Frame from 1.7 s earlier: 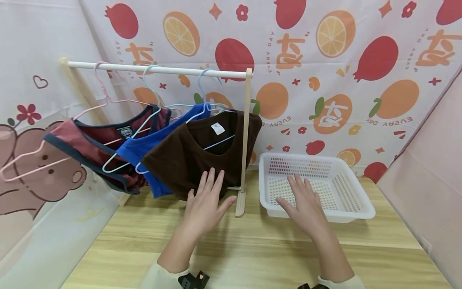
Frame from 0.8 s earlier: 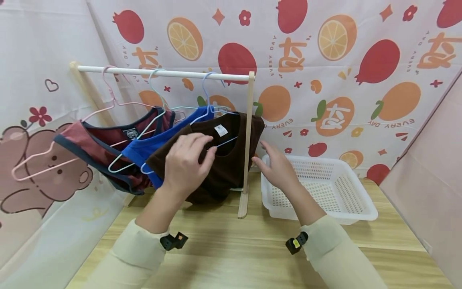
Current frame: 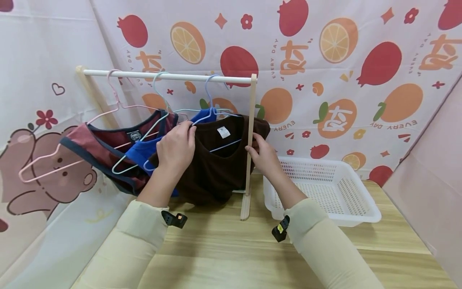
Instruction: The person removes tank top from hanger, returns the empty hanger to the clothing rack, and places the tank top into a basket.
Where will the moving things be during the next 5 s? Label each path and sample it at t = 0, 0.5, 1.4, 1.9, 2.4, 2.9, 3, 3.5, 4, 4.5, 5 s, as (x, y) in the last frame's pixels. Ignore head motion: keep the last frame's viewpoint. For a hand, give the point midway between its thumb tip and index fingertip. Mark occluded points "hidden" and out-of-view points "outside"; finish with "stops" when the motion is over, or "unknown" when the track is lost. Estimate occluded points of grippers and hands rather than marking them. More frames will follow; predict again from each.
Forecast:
brown tank top: (212, 163) (211, 159) (194, 160) (180, 166) (182, 172) (186, 178) (192, 180) (210, 183) (214, 189) (221, 187) (224, 183)
light blue wire hanger: (210, 131) (203, 125) (179, 129) (164, 138) (166, 144) (173, 151) (181, 152) (214, 160) (217, 162) (212, 158) (211, 157)
left hand: (181, 125) (172, 116) (140, 121) (120, 133) (123, 137) (131, 139) (140, 139) (181, 144) (206, 145) (196, 145) (193, 143)
right hand: (236, 140) (236, 141) (236, 141) (236, 141) (244, 138) (231, 142) (227, 145) (231, 155) (234, 160) (250, 158) (260, 152)

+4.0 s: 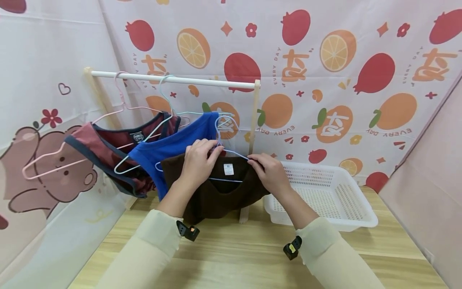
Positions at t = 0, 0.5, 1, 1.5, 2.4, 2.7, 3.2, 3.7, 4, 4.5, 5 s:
brown tank top: (218, 187) (224, 185) (226, 182) (228, 179) (228, 181) (228, 181) (229, 182) (227, 186) stops
light blue wire hanger: (219, 163) (214, 159) (213, 157) (209, 157) (210, 159) (210, 159) (216, 159) (223, 158) (225, 160) stops
left hand: (209, 146) (200, 146) (196, 143) (190, 141) (191, 142) (191, 142) (198, 143) (205, 144) (207, 145) stops
right hand: (236, 161) (251, 160) (261, 154) (265, 153) (263, 157) (264, 156) (253, 162) (238, 169) (233, 173) (233, 174) (228, 177)

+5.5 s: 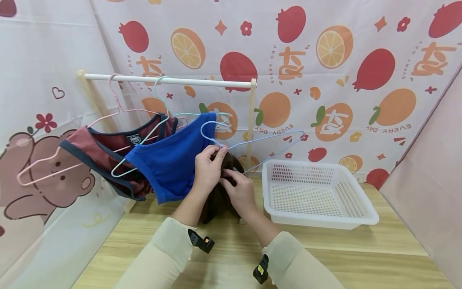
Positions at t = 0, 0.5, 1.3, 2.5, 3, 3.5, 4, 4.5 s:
brown tank top: (221, 193) (221, 195) (220, 196) (218, 201) stops
light blue wire hanger: (230, 161) (232, 162) (234, 157) (213, 125) (205, 111) (202, 138) (199, 147) (216, 134)
left hand: (215, 148) (217, 151) (216, 147) (173, 127) (167, 122) (168, 135) (170, 140) (195, 116)
right hand: (208, 175) (206, 177) (208, 181) (209, 198) (215, 204) stops

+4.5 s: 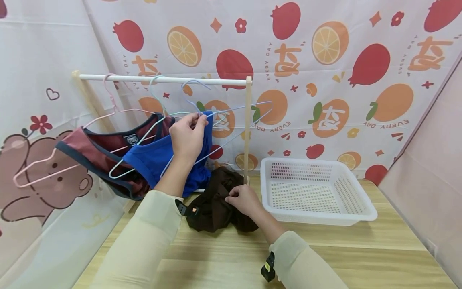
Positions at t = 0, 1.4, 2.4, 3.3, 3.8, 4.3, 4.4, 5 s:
brown tank top: (219, 201) (222, 201) (224, 187) (230, 180) (230, 180) (227, 186) (228, 186) (232, 184)
light blue wire hanger: (212, 132) (229, 133) stops
left hand: (191, 114) (215, 114) (234, 190) (217, 180) (211, 169) (216, 173) (217, 173) (222, 180)
right hand: (214, 201) (216, 197) (230, 173) (236, 173) (231, 179) (214, 188) (214, 186) (219, 178)

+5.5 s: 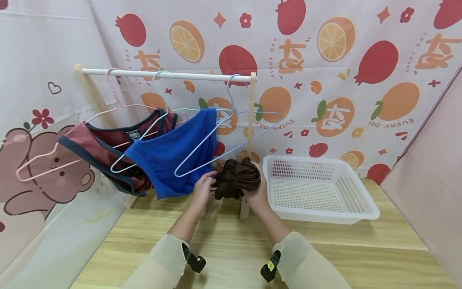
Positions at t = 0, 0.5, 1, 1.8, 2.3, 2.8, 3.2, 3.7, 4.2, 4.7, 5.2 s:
brown tank top: (237, 179) (239, 182) (239, 186) (232, 186) (229, 192) (230, 195) (243, 193) (254, 193) (262, 178) (278, 167) (285, 169)
left hand: (206, 177) (216, 170) (215, 170) (214, 177) (211, 185) unknown

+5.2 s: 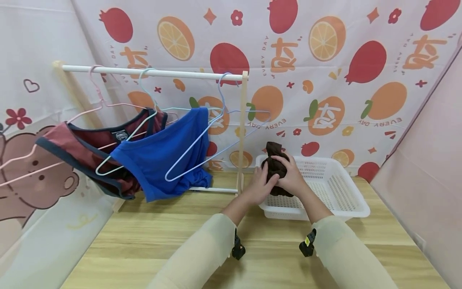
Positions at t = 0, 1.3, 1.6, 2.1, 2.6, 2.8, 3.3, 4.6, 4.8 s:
brown tank top: (277, 169) (275, 179) (274, 179) (273, 179) (275, 181) (276, 182) (275, 187) stops
left hand: (261, 166) (264, 192) (264, 193) (263, 190) (261, 182) (260, 181) (242, 182) (147, 146) (131, 121)
right hand: (258, 168) (262, 181) (263, 179) (263, 183) (266, 176) (269, 173) (247, 160) (226, 152) (225, 153)

